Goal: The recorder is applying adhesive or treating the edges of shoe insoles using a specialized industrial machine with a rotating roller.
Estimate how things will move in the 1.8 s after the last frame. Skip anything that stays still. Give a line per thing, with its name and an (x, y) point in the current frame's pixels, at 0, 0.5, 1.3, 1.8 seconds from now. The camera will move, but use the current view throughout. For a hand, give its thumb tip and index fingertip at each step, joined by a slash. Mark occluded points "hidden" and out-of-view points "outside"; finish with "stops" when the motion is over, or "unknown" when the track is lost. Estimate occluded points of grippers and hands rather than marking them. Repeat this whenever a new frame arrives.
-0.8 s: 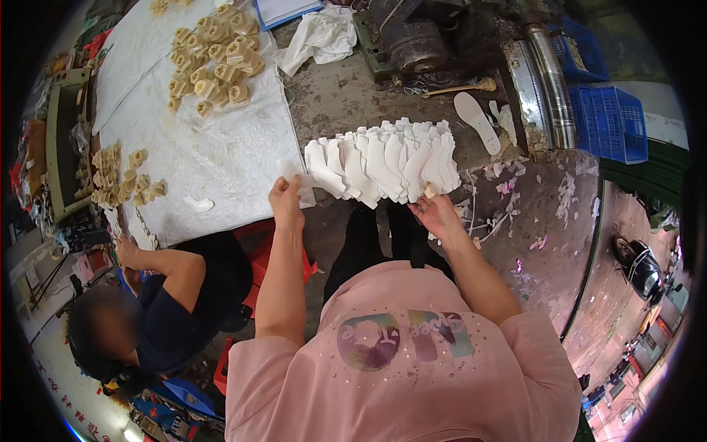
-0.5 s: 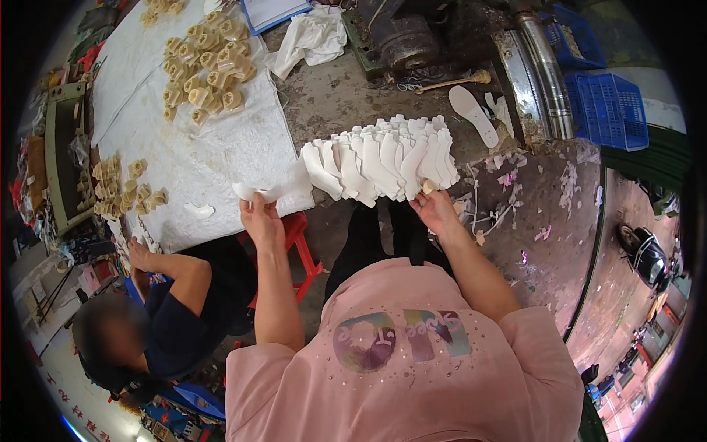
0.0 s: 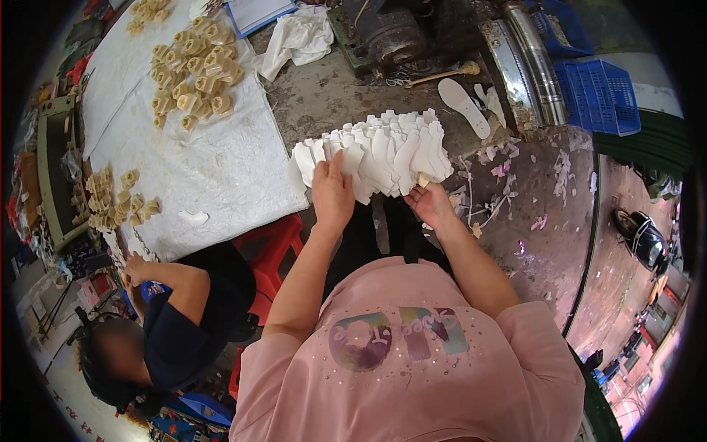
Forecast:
white curved insole piece: (296, 177) (299, 180) (306, 158) (304, 160)
left hand: (345, 174)/(341, 152) (292, 174)/(284, 162) (334, 181)/(313, 165) (303, 170)/(304, 167)

